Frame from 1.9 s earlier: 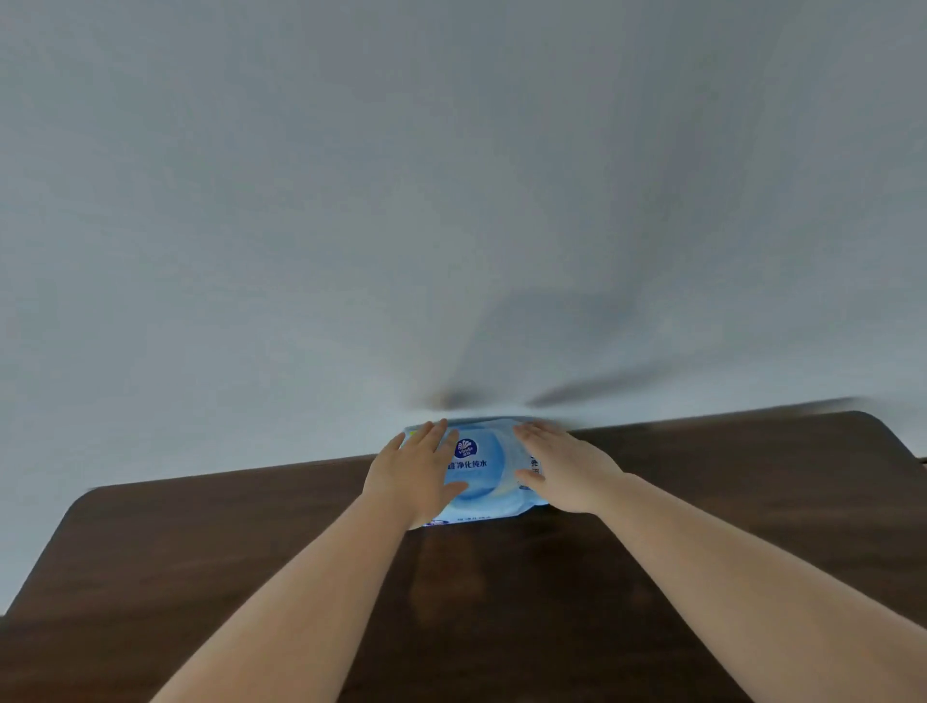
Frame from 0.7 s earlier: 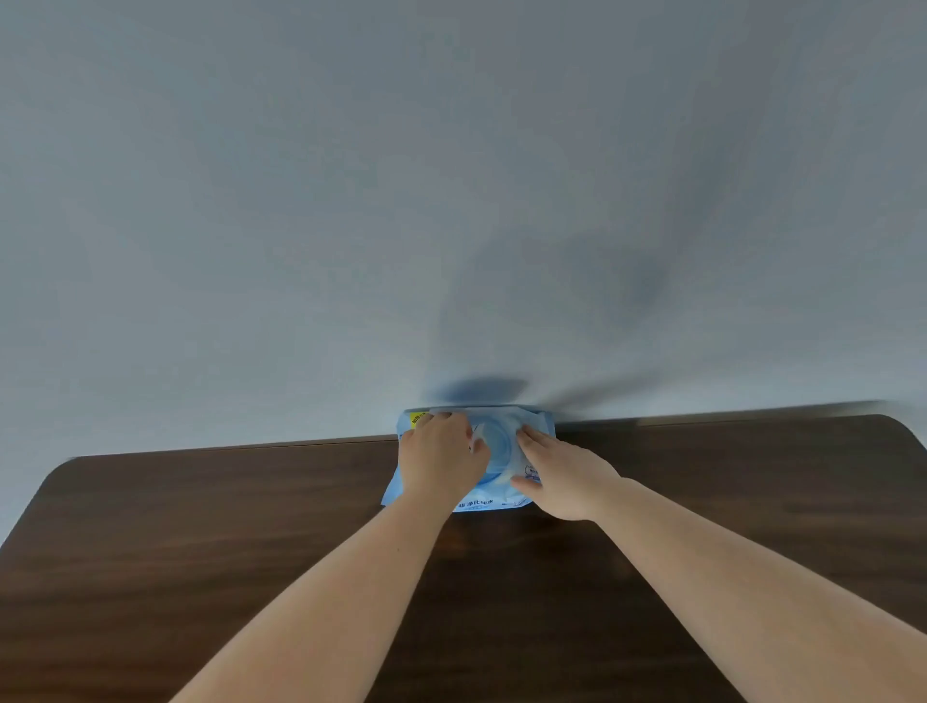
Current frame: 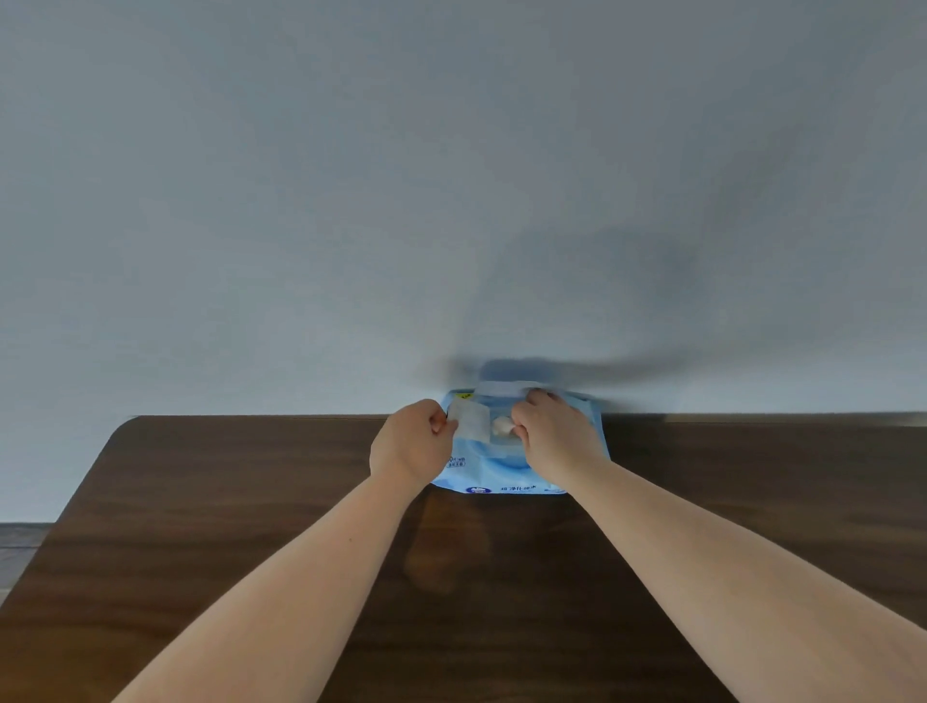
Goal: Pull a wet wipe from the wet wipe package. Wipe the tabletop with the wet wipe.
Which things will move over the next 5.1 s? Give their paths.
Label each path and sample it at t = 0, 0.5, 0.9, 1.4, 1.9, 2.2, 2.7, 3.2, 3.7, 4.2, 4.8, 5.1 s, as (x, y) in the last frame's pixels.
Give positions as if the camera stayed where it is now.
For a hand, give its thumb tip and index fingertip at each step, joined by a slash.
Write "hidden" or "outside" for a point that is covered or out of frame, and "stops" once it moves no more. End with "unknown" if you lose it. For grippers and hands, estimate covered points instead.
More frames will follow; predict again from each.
white wet wipe: (503, 426) (514, 402) (473, 443) (394, 490) (325, 532) (313, 535) (252, 660) (210, 611) (122, 566) (325, 553) (683, 571) (863, 583)
left hand: (447, 415)/(439, 432) (489, 389)/(482, 400) (451, 451)/(456, 421) (378, 438)/(394, 457) (315, 510)/(323, 501) (249, 513)/(265, 502) (227, 608)/(233, 632) (92, 666)/(35, 635) outside/(36, 663) (187, 677)/(144, 611) (598, 616)/(560, 530) (734, 623)/(685, 532)
right hand: (515, 418)/(519, 422) (535, 404)/(543, 404) (477, 434)/(481, 431) (374, 439)/(405, 458) (291, 451)/(325, 487) (280, 498)/(329, 507) (268, 618)/(253, 568) (158, 616)/(191, 550) (60, 589)/(96, 523) (275, 564)/(306, 499) (640, 557)/(658, 503) (819, 561)/(835, 517)

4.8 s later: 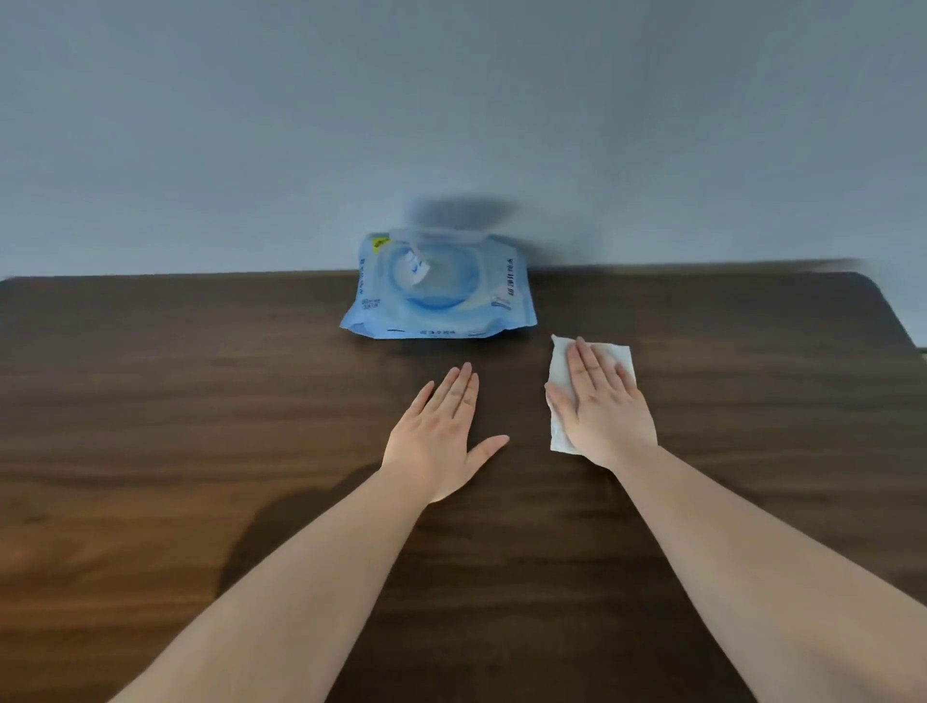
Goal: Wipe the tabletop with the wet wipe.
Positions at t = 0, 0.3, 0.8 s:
white wet wipe: (591, 394) (745, 397) (822, 406)
left hand: (507, 429)/(477, 364) (629, 429)/(595, 361) (648, 426)/(607, 361)
right hand: (551, 383)/(573, 340) (710, 380)/(731, 346) (788, 385)/(814, 358)

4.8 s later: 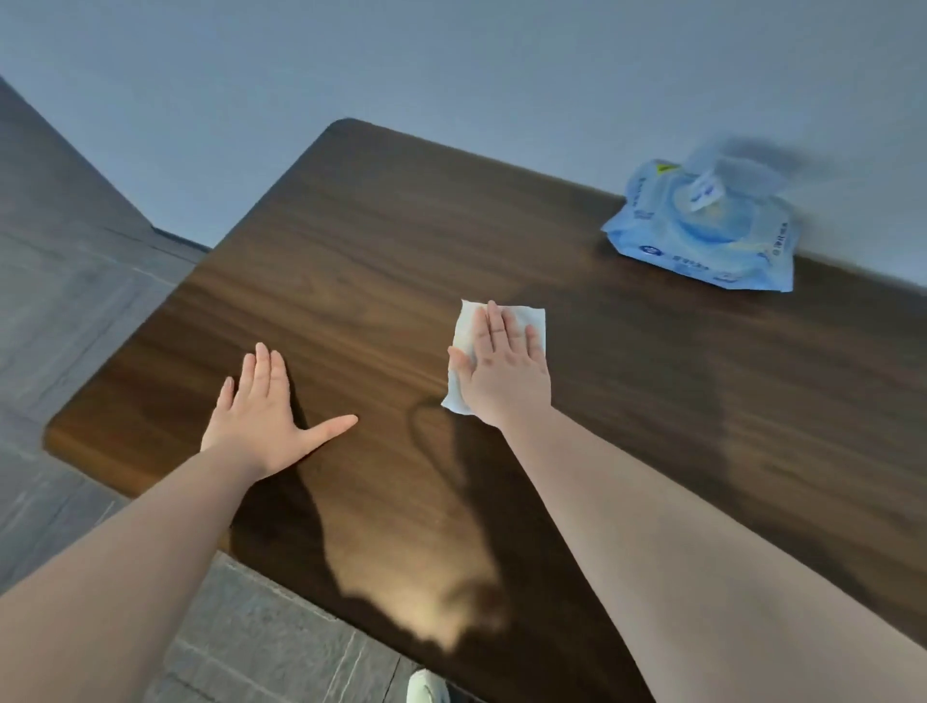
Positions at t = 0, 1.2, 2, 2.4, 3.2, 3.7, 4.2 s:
white wet wipe: (495, 358) (610, 410) outside (893, 517) (305, 329) (352, 387) (762, 540)
left hand: (356, 416)/(277, 346) (470, 432)/(432, 363) (843, 539)/(802, 443) (700, 486)/(668, 399) (323, 458)/(257, 384) (331, 461)/(264, 390) (620, 550)/(574, 442)
right hand: (459, 344)/(485, 305) (571, 396)/(600, 354) outside (857, 484)/(901, 456) (259, 329)/(285, 287) (309, 390)/(329, 339) (719, 516)/(756, 472)

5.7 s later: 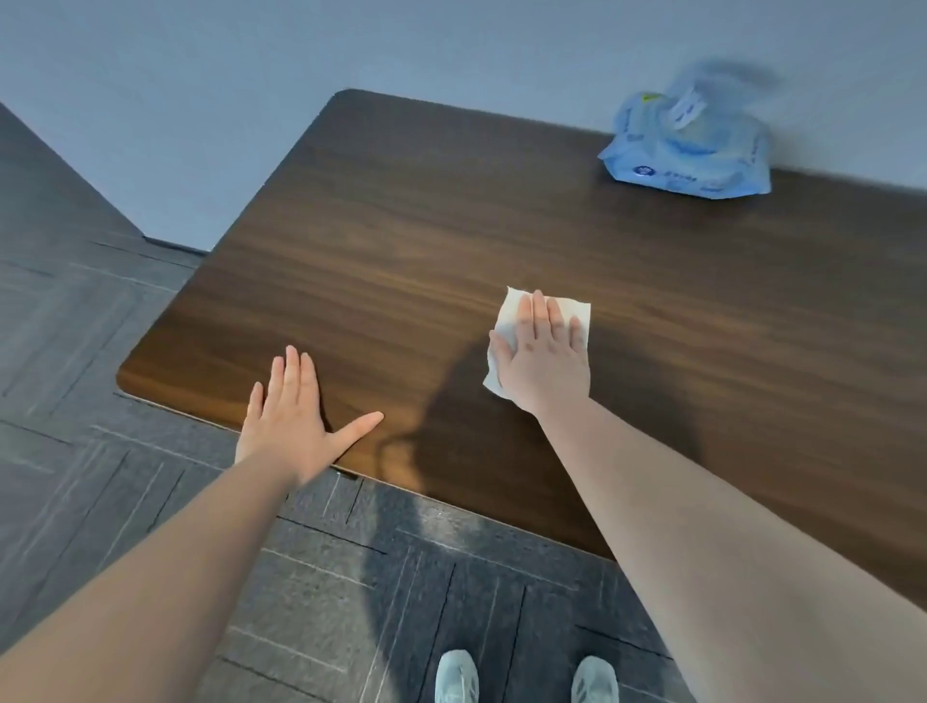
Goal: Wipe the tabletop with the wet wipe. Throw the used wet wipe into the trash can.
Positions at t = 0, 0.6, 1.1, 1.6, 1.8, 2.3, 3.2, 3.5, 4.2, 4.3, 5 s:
white wet wipe: (537, 344) (331, 315) (536, 368) outside outside outside (397, 384) (344, 355) (609, 448) (688, 468) outside
left hand: (380, 411)/(301, 350) (364, 412)/(308, 348) (428, 422)/(378, 352) (798, 477)/(746, 382) (898, 497)/(832, 396) (894, 488)/(825, 394) (381, 454)/(313, 367) (374, 449)/(289, 359) (513, 444)/(464, 344) (596, 447)/(553, 346) outside
right hand: (500, 332)/(530, 295) (288, 324)/(303, 282) (500, 364)/(513, 318) (926, 461)/outside outside outside (352, 377)/(383, 333) (302, 354)/(315, 311) (570, 444)/(584, 386) (644, 457)/(661, 400) outside

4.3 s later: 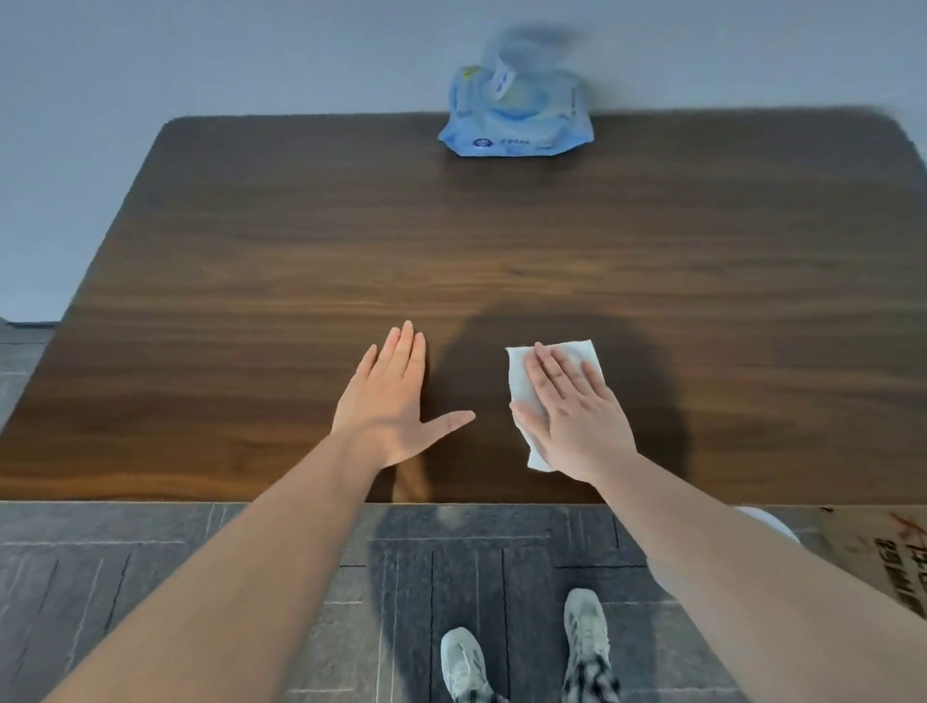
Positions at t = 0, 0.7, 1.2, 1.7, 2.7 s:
white wet wipe: (556, 401) outside outside (914, 580) (861, 581)
left hand: (474, 407)/(421, 326) outside outside outside outside
right hand: (519, 403)/(531, 349) outside outside (902, 586)/(886, 594) (897, 545)/(895, 533)

